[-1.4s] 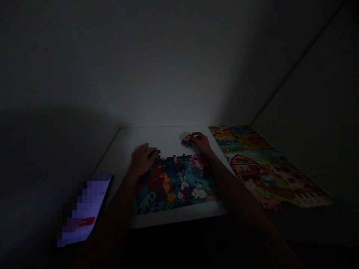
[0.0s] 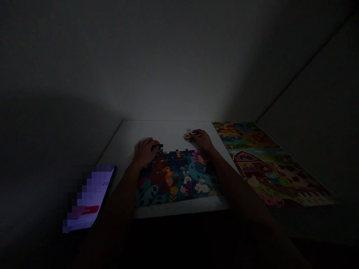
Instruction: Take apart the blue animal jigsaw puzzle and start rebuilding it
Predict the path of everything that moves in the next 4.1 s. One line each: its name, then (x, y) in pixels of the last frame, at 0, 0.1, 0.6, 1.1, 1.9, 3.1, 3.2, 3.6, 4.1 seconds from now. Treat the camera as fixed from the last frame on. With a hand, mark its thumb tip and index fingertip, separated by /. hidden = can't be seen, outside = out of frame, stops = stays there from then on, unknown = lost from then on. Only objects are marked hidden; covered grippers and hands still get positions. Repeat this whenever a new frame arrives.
dark blue puzzle piece with pale markings: (159, 149) (159, 149) (158, 148) (158, 146) (156, 148) (165, 147) (166, 147) (171, 146) (187, 134)
left hand: (158, 147)/(159, 144) (158, 148)/(159, 144) (157, 152)/(159, 144) (158, 151)/(160, 144) (157, 152)/(160, 147) (165, 147)/(166, 140) (168, 148)/(168, 139) (171, 151)/(173, 139) (163, 148)/(164, 142)
right hand: (192, 135)/(192, 133) (192, 135)/(192, 133) (194, 134)/(193, 133) (189, 135)/(189, 133) (185, 139)/(185, 138) (181, 143)/(179, 142) (178, 146)/(176, 143) (175, 150)/(172, 144) (190, 133)/(190, 131)

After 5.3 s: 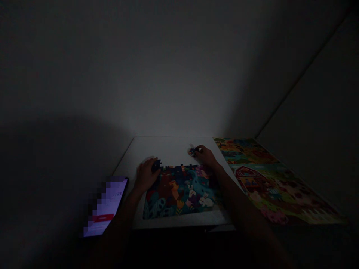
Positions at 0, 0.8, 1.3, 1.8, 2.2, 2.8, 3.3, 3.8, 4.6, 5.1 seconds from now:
left hand: (157, 169)/(157, 159) (156, 169)/(160, 161) (155, 167)/(159, 158) (156, 166)/(159, 157) (155, 167)/(159, 156) (156, 163)/(159, 160) (153, 166)/(159, 158) (153, 167)/(162, 158) (154, 163)/(156, 157) (154, 162)/(157, 160)
right hand: (195, 152)/(196, 149) (165, 171)/(163, 165) (164, 172)/(164, 166) (168, 168)/(167, 167) stops

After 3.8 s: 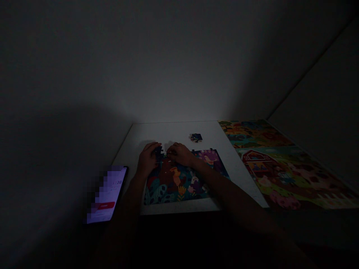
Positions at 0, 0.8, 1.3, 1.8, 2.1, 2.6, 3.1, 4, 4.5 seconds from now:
navy blue puzzle piece: (158, 152) (155, 150) (153, 149) (165, 147) (165, 147) (170, 145) (189, 131) (196, 135) (196, 136)
left hand: (153, 154)/(161, 145) (153, 151)/(155, 144) (153, 149)/(156, 147) (161, 150)/(159, 147) (162, 151)/(161, 147) (166, 152)/(166, 153) (164, 151)/(165, 153) (164, 151)/(165, 152) (162, 149)/(163, 150)
right hand: (169, 156)/(167, 153) (168, 156)/(168, 154) (168, 156)/(167, 152) (168, 149)/(167, 146) (169, 147)/(169, 148) (169, 151)/(167, 144) (188, 134)/(189, 127) (198, 132)/(201, 130) (198, 134)/(200, 131)

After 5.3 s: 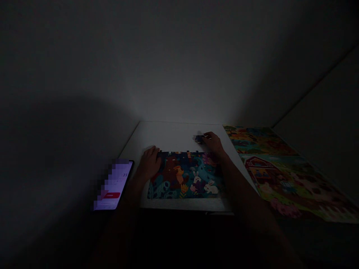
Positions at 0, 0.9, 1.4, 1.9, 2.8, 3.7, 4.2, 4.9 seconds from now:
purple and red puzzle piece: hidden hidden hidden hidden (160, 152) (161, 151) (160, 147) (168, 150)
left hand: (158, 157)/(159, 150) (157, 155)/(162, 151) (163, 151)/(164, 149) (162, 151)/(164, 148) (159, 155)/(163, 147) (161, 151)/(163, 145) (160, 146)/(158, 139) (167, 148)/(163, 148)
right hand: (202, 138)/(203, 135) (204, 135)/(203, 135) (207, 129)/(205, 128) (192, 144)/(189, 145) (188, 150)/(187, 151) stops

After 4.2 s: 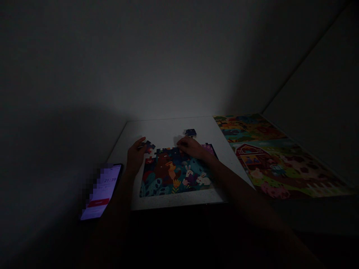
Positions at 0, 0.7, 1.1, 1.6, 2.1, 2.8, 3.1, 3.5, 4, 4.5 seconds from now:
purple and red puzzle piece: (149, 146) (156, 149) (154, 151) (155, 153) (158, 153) (183, 129) (187, 128) (189, 130) stops
left hand: (148, 146)/(146, 138) (155, 147)/(151, 147) (159, 152)/(156, 147) (159, 158)/(159, 153) (164, 161)/(162, 155) (183, 134)/(180, 128) (188, 133)/(185, 126) (191, 132)/(187, 127) (192, 135)/(188, 132) (194, 136)/(197, 126)

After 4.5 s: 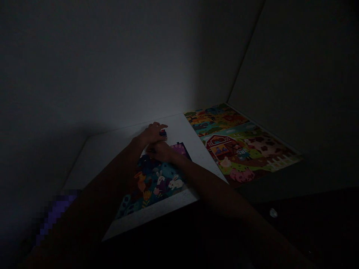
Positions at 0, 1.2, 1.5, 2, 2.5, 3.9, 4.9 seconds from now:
red and teal puzzle piece: hidden hidden hidden (116, 180) (116, 180) (109, 179) (108, 179)
left hand: (165, 139)/(167, 127) (163, 135)/(164, 124) (130, 144)/(130, 139) (114, 192)/(108, 182) (122, 194)/(108, 184) (122, 194)/(109, 186) (116, 194)/(111, 188)
right hand: (149, 153)/(148, 155) (149, 153)/(148, 155) (149, 155)/(147, 154) (150, 155)/(148, 155) (125, 170)/(124, 170) (112, 182)/(106, 176) (111, 182)/(104, 179)

